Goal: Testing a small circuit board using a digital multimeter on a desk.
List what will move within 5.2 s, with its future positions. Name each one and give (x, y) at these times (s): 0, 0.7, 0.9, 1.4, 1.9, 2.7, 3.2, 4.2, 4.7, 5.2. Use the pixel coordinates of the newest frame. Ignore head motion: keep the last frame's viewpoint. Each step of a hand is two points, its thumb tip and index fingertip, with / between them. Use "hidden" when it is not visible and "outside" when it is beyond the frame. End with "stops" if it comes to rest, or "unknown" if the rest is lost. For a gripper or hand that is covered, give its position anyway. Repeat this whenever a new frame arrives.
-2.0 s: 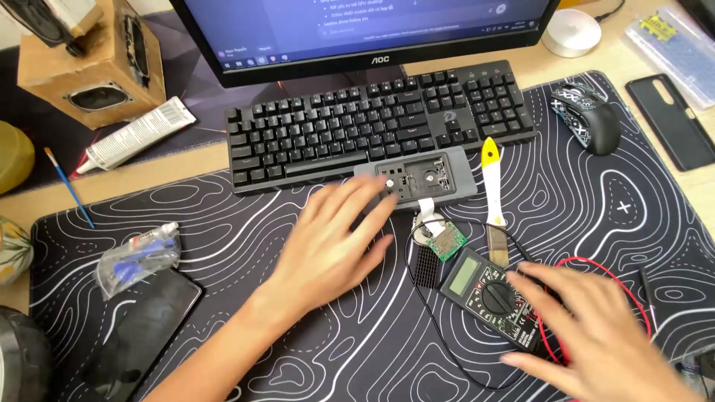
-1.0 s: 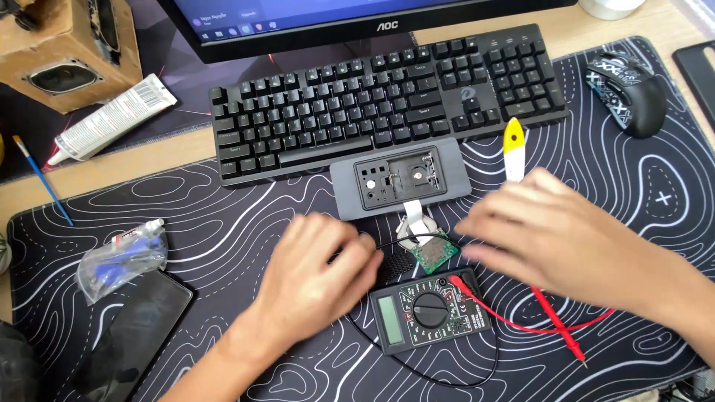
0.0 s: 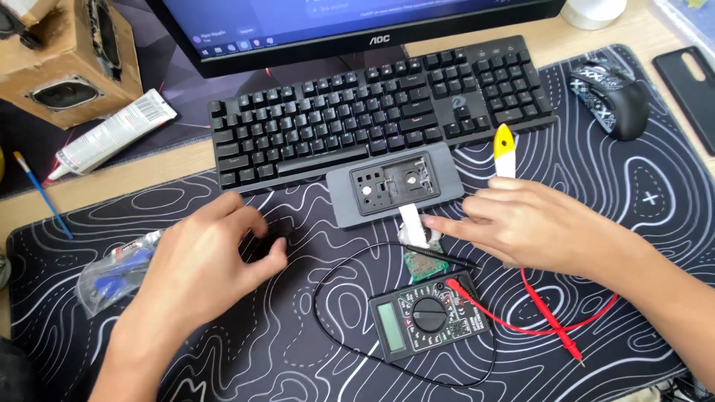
black digital multimeter: (429, 315) (436, 315) (430, 298) (429, 308) (428, 306) (427, 313) (412, 310) (408, 275) (408, 273) (406, 264)
black test probe: (441, 257) (444, 257) (448, 246) (435, 268) (443, 257) (483, 321) stops
small green circuit board: (426, 262) (422, 263) (412, 255) (412, 255) (412, 255) (406, 251) (418, 251) (417, 265) stops
silver smartwatch body: (420, 237) (448, 223) (448, 223) (448, 223) (448, 223) (448, 223) (448, 223) (455, 219) (553, 189) (553, 196)
left hand: (283, 247)/(257, 244) (436, 351)/(424, 310) (426, 326)/(406, 289) (419, 322)/(386, 260) (421, 316)/(384, 268) (417, 349)/(411, 316) (401, 343)/(393, 311) (396, 300)/(389, 276) (395, 301)/(389, 273) (392, 294)/(388, 263)
right hand: (475, 233)/(428, 216) (423, 272)/(436, 250) (438, 258)/(448, 244) (443, 269)/(458, 264) (452, 272)/(459, 261) (424, 268)/(422, 221) (424, 277)/(433, 240) (469, 259)/(448, 223) (531, 207)/(542, 170) (494, 257)/(484, 210)

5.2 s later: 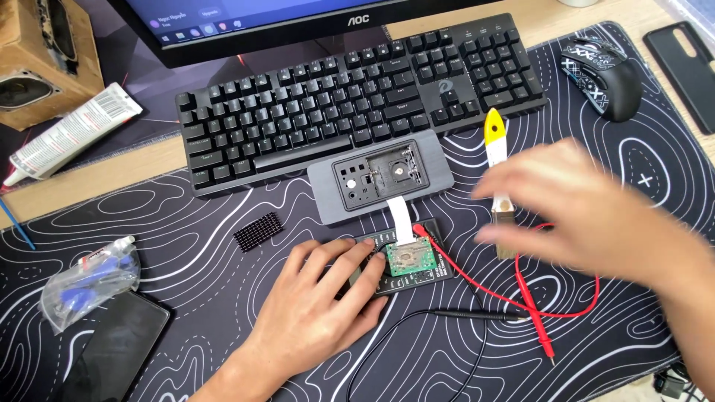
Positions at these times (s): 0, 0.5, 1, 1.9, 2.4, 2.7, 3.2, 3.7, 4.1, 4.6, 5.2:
black digital multimeter: (399, 261) (393, 262) (400, 264) (403, 276) stops
red test probe: (534, 315) (534, 315) (534, 315) (534, 315) (534, 315) (534, 315) (534, 315) (543, 328) (692, 210) (654, 96) (629, 91)
black test probe: (481, 315) (481, 315) (481, 315) (481, 315) (481, 315) (481, 315) (481, 315) (467, 328) (377, 297) (228, 245) (300, 273)
black finned heatsink: (257, 231) (257, 231) (257, 231) (257, 231) (317, 257) (366, 258) (371, 254) (368, 263) stops
left hand: (385, 293)/(379, 261) (389, 293)/(382, 258) (388, 293)/(385, 257) (381, 302)/(364, 257) (315, 275)/(306, 246) (367, 275)/(363, 243) (391, 311)/(382, 263) (455, 343)/(460, 313) (409, 394)/(406, 361) (235, 256)/(212, 224) (297, 278)/(285, 277)
right hand: (490, 250)/(479, 201) (428, 279)/(416, 235) (429, 276)/(413, 231) (418, 272)/(409, 227) (422, 277)/(410, 230) (422, 279)/(408, 233) (472, 235)/(455, 189) (511, 304)/(579, 306) outside (590, 107)/(638, 93) (593, 106)/(625, 98)

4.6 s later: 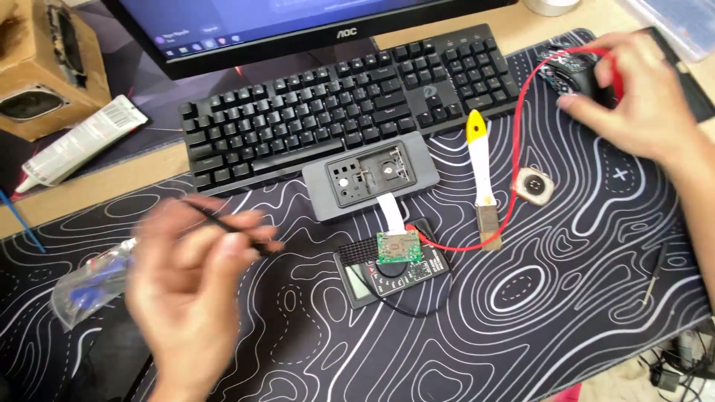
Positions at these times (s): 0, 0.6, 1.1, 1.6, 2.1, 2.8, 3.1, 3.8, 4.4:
red test probe: (618, 87) (597, 85) (597, 87) (598, 86) (598, 87) (596, 82) (595, 80) (591, 86) (461, 141)
black test probe: (229, 229) (295, 256) (297, 255) (297, 255) (297, 254) (349, 253) (355, 256) (353, 252) (345, 260)
left hand: (236, 239)/(214, 210) (293, 262)/(283, 261) (296, 259)/(286, 259) (295, 258)/(287, 257) (297, 258)/(288, 255) (364, 258)/(356, 247) (369, 259)/(354, 257) (368, 256)/(370, 236) (365, 260)/(364, 248)
right hand: (565, 102)/(608, 87) (569, 101)/(597, 92) (570, 103)/(595, 90) (569, 104)/(597, 90) (571, 102)/(596, 89) (571, 90)/(594, 85) (569, 88)/(591, 76) (564, 94)/(571, 59) (469, 158)/(469, 139)

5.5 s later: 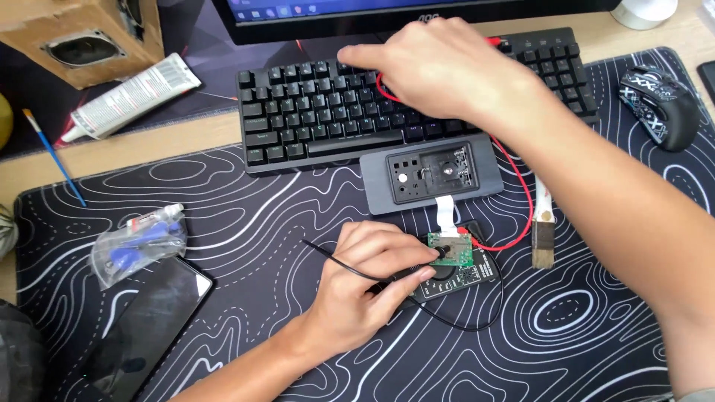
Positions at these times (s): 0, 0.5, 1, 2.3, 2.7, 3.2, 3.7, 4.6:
red test probe: (489, 42) (542, 112) (504, 250) (520, 253) (522, 259) (519, 254) (520, 253) (511, 247)
right hand: (398, 66)/(341, 53) (548, 86)/(551, 147) (522, 287)/(538, 291) (485, 265)/(475, 249) (489, 268)/(476, 249) (492, 261)/(482, 246) (495, 258)/(486, 245) (486, 255)/(478, 242)

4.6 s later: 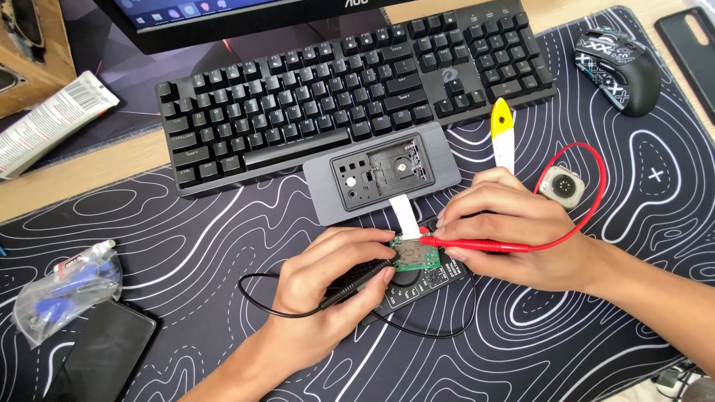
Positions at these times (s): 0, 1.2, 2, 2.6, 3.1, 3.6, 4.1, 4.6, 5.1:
red test probe: (474, 245) (477, 242) (472, 247) (474, 248) (458, 221) (459, 232) (457, 234) (456, 235) (453, 230)
black test probe: (355, 285) (360, 282) (368, 289) (362, 289) (361, 297) (356, 297) (343, 277) (335, 301) (352, 302)
left hand: (391, 272)/(393, 257) (397, 277)/(395, 261) (402, 275)/(400, 260) (397, 277)/(396, 260) (400, 285)/(402, 269) (391, 296)/(392, 277) (380, 273)/(375, 256) (371, 292)/(367, 269) (390, 297)/(387, 278)
right hand: (449, 255)/(439, 243) (452, 254)/(441, 239) (449, 255)/(437, 240) (447, 258)/(437, 243) (432, 300)/(424, 233) (426, 287)/(427, 248) (426, 288)/(426, 251) (430, 282)/(426, 255) (430, 281)/(426, 253)

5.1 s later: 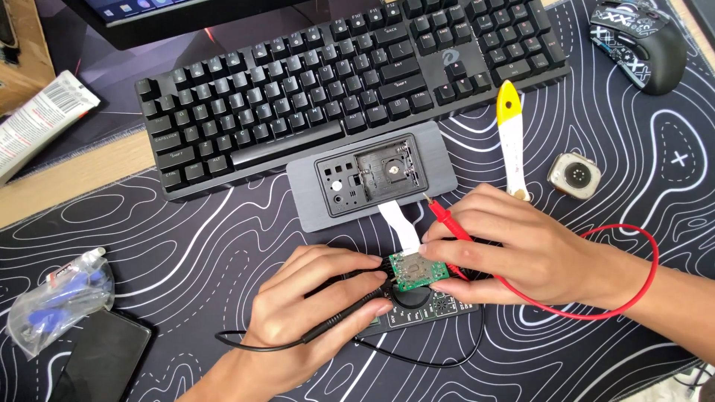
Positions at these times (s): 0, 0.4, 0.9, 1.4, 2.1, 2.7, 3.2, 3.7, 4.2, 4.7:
black test probe: (346, 312) (349, 314) (347, 313) (348, 313) (352, 316) (356, 328) (358, 358) (366, 385) (357, 339) (356, 326)
black finned heatsink: (371, 271) (370, 271) (377, 270) (373, 273) (369, 275) (373, 279) (384, 285) (380, 285) (377, 278) (368, 275)
left hand: (387, 306)/(383, 285) (390, 308)/(393, 285) (389, 302)/(394, 286) (390, 306)/(396, 287) (395, 308)/(399, 289) (399, 311)/(401, 291) (406, 310)/(398, 293) (404, 304)/(399, 298) (396, 316)/(393, 297) (392, 309)/(394, 292)

